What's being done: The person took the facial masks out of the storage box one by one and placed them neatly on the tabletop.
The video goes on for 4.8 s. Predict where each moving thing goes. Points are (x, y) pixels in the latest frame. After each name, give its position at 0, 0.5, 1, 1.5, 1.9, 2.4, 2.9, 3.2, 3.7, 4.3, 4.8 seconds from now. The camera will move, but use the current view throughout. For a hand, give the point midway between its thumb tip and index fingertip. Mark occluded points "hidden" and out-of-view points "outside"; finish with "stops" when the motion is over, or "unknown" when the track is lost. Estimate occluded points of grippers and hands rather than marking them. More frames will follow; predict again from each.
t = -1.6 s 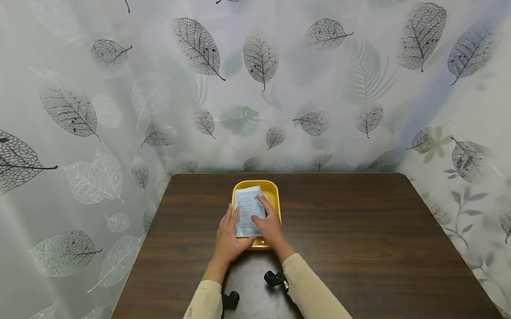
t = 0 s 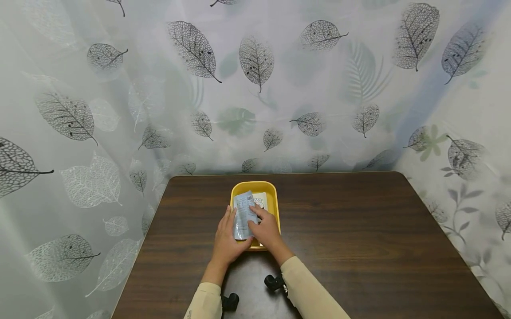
pale blue mask packet with printed text: (245, 215) (249, 210) (256, 203) (261, 195) (269, 189) (282, 182) (294, 184) (298, 191) (299, 200) stops
right hand: (251, 213) (259, 206) (266, 200) (272, 194) (279, 187) (293, 179) (306, 181) (310, 188) (309, 199) (308, 205) (308, 204)

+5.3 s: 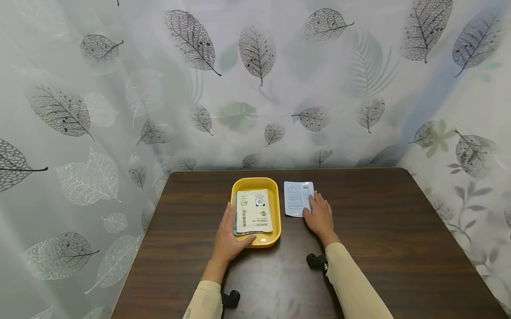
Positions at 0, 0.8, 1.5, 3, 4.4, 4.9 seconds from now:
right hand: (310, 202) (311, 201) (307, 191) (258, 201) stops

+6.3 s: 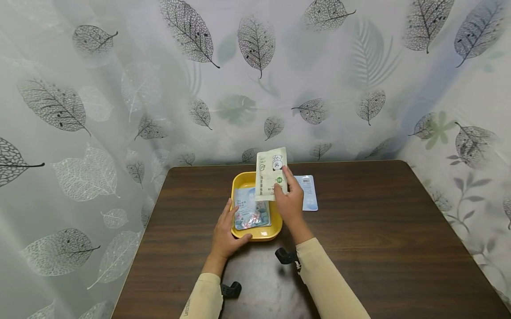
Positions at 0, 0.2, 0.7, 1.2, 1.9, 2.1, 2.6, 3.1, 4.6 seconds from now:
cream mask packet with cartoon: (271, 174) (276, 171) (295, 168) (308, 170) (317, 189) (320, 191) (322, 191) (322, 192) (317, 193)
right hand: (282, 174) (287, 171) (308, 168) (320, 170) (331, 190) (334, 192) (333, 195) (332, 197) (338, 195)

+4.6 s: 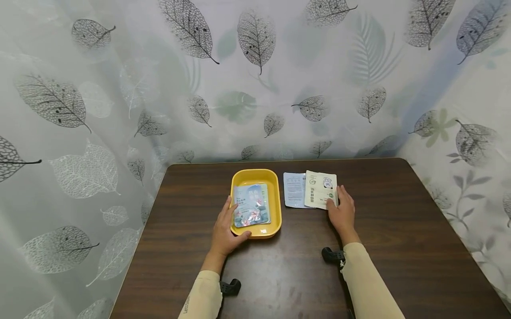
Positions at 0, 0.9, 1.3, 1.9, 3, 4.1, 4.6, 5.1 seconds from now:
right hand: (337, 193) (322, 166) (290, 165) (268, 176) (256, 192) (250, 197) (249, 199) (254, 191)

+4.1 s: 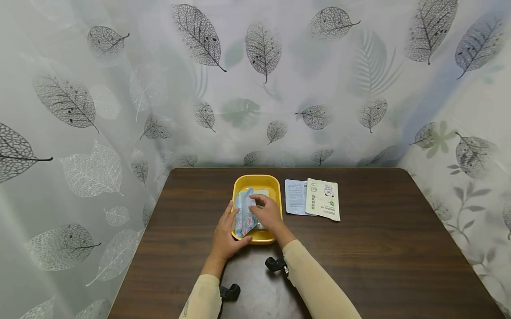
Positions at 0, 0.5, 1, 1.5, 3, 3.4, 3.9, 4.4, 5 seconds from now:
blue floral mask packet: (245, 213) (245, 213) (248, 205) (267, 183) (340, 205) stops
right hand: (252, 202) (251, 203) (256, 196) (277, 178) (353, 203) stops

